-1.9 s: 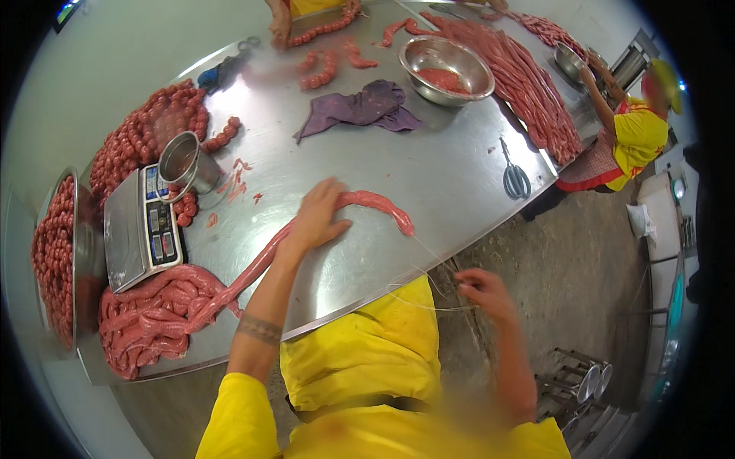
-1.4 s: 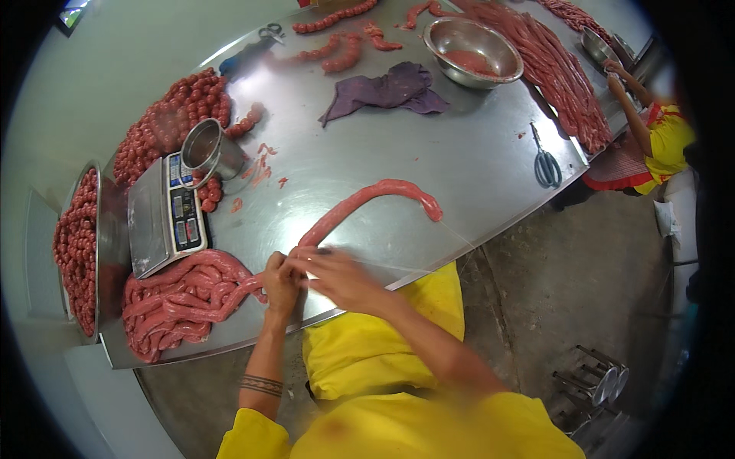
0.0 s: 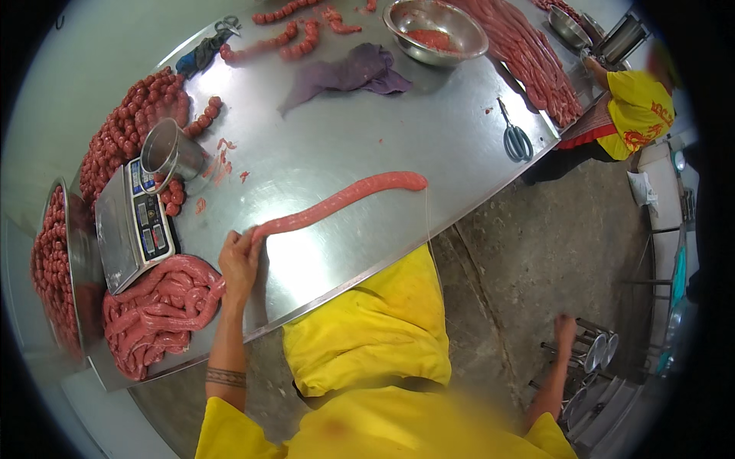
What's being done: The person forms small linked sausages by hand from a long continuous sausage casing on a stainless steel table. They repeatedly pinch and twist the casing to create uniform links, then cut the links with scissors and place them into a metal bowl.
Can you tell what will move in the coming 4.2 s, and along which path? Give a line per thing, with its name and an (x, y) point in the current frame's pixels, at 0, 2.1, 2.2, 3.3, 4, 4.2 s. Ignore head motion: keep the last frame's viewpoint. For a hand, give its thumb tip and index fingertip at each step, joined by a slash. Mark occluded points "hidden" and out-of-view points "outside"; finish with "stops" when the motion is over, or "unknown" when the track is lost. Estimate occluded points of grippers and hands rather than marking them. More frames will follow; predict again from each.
long stuffed sausage strand: (281, 225) (267, 182) (266, 182) (226, 198) (247, 241) (254, 215)
thin white string: (428, 235) (420, 219) (419, 217) (405, 229) hidden hidden
left hand: (257, 239)/(254, 227) (368, 227)/(368, 228) (367, 228)/(366, 229) (362, 230)/(359, 228) (278, 279)/(255, 254) (304, 253)/(270, 227)
right hand: (558, 319)/(562, 315) (462, 227)/(463, 227) (460, 228)/(461, 228) (469, 233)/(467, 233) (368, 161)/(351, 148) (296, 108)/(283, 104)

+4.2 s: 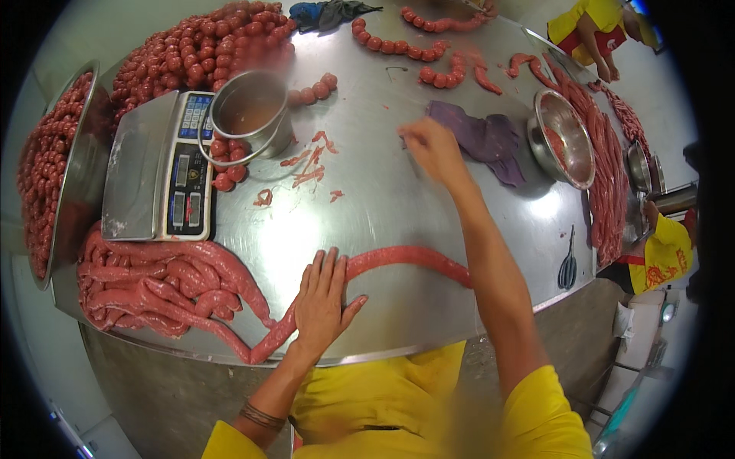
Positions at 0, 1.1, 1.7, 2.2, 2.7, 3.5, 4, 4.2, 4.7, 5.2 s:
long stuffed sausage strand: (354, 266) (384, 269) (381, 281) (377, 289) (377, 289) (390, 268) (349, 294) (364, 308) (396, 299) (426, 303)
thin white string: hidden hidden hidden (475, 320) (475, 320) hidden hidden hidden hidden (522, 298)
small wire pricking pin: (396, 70) (445, 248) (422, 271) (398, 316) (396, 281) (409, 180) (390, 124) stops
left hand: (360, 302)/(339, 262) (369, 266)/(369, 249) (375, 280)/(373, 252) (381, 303)/(388, 292) (387, 278)/(386, 261) (376, 273)/(382, 256) (309, 321)/(303, 305) (329, 313)/(321, 293) (358, 295)/(351, 270) (468, 280)/(472, 267)
right hand: (416, 143)/(404, 131) (442, 245)/(435, 236) (413, 268)/(408, 266) (402, 304)/(394, 302) (402, 271)/(398, 267) (404, 179)/(403, 184) (459, 274)/(462, 256) (461, 266)/(460, 240) (455, 254)/(457, 230) (525, 301)/(545, 285)

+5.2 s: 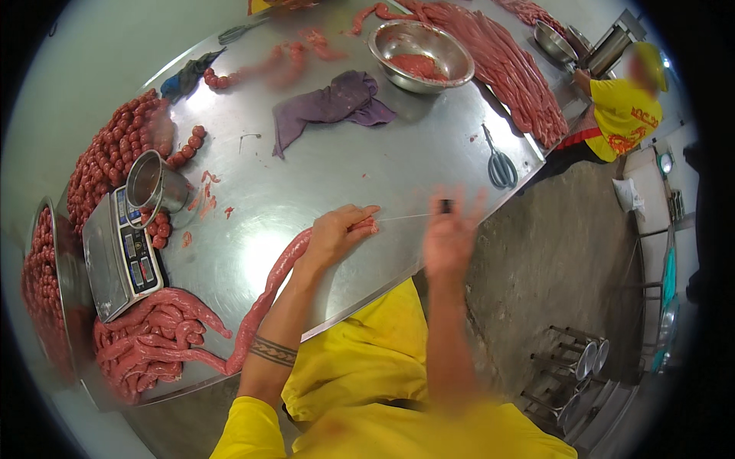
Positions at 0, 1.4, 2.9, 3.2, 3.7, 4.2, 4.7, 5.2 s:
long stuffed sausage strand: (287, 258) (296, 239) (268, 294) (268, 290) (259, 306) (327, 220) (260, 309) (317, 232)
thin white string: (404, 216) (461, 325) (351, 209) (357, 209) (454, 310) (461, 252) hidden hidden
left hand: (374, 227)/(374, 214) (356, 210)/(361, 204) (340, 214)/(331, 203) (341, 214)/(331, 209) (345, 229)/(352, 224) (339, 231)/(348, 220) (324, 232)/(317, 217) (328, 241)/(341, 226)
right hand: (445, 219)/(467, 194) (509, 351)/(503, 348) (366, 217)/(376, 208) (370, 204)/(371, 202) (505, 352)/(499, 352) (533, 286)/(540, 269) (340, 277)/(335, 242) (525, 321)/(524, 312)

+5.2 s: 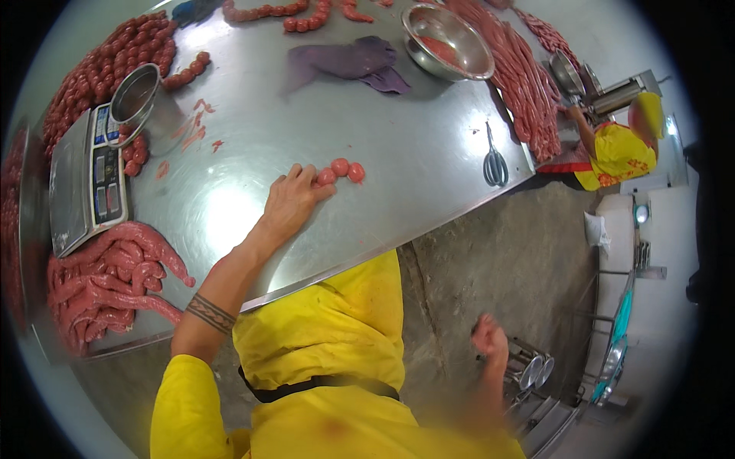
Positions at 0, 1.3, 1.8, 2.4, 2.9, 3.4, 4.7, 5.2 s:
long stuffed sausage strand: (319, 179) (225, 270) (228, 272) (304, 208) (227, 280) (227, 273) (252, 215) (249, 216)
thin white string: hidden (421, 293) (420, 293) (418, 294) (427, 308) (436, 322) (390, 185) (400, 190)
left hand: (316, 197)/(333, 184) (312, 209)/(321, 202) (294, 211)/(283, 184) (301, 228)/(316, 214) (290, 226)/(279, 200) (303, 232)/(311, 230) (325, 191)/(318, 191) (317, 180)/(311, 184)
right hand: (488, 317)/(488, 309) (481, 318)/(484, 308) (310, 224)/(307, 194) (489, 322)/(493, 310) (297, 246)/(292, 216) (463, 348)/(458, 346) (444, 180)/(452, 169) (458, 335)/(454, 331)

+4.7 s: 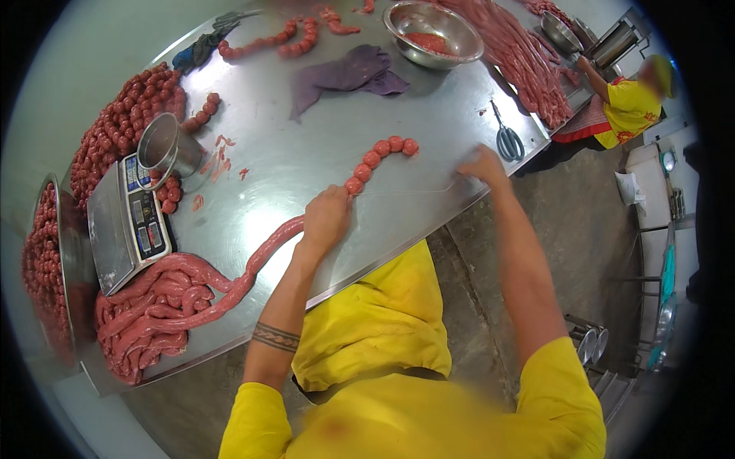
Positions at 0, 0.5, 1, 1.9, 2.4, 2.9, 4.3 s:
long stuffed sausage strand: (287, 231) (284, 231) (290, 232) (286, 234) (297, 237) (310, 248) (311, 248)
thin white string: (413, 181) (424, 184) (434, 186) (465, 266) (431, 220) hidden hidden
left hand: (350, 197)/(345, 198) (341, 189)/(337, 194) (347, 204)/(345, 204) (336, 197)/(335, 194) (351, 197)/(350, 195) (374, 202)/(373, 198) (365, 203)/(364, 203)
right hand: (463, 166)/(470, 154) (502, 316)/(497, 313) (503, 171)/(507, 162) (534, 309)/(529, 301) (491, 156)/(493, 157) (178, 155)/(182, 150) (202, 91)/(203, 87)

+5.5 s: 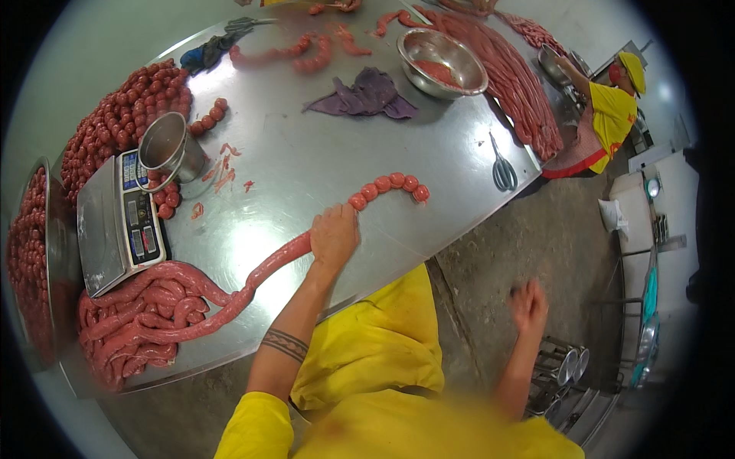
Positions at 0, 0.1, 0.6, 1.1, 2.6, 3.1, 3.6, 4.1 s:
long stuffed sausage strand: (293, 248) (292, 247) (284, 247) (280, 248) (269, 264) (272, 262) (270, 262) (266, 272)
thin white string: hidden hidden hidden hidden (459, 319) (345, 243) (486, 348) (506, 329)
left hand: (354, 215)/(348, 218) (352, 213)/(346, 215) (348, 207)/(341, 211) (347, 212)/(341, 215) (364, 220)/(358, 202) (344, 215)/(343, 220) (355, 224)/(349, 212) (248, 313)/(231, 303)
right hand: (529, 288)/(527, 295) (499, 342)/(496, 346) (419, 264)/(430, 260) (434, 233)/(442, 223) (506, 343)/(504, 337) (366, 235)/(364, 221) (502, 349)/(498, 349) (553, 320)/(550, 319)

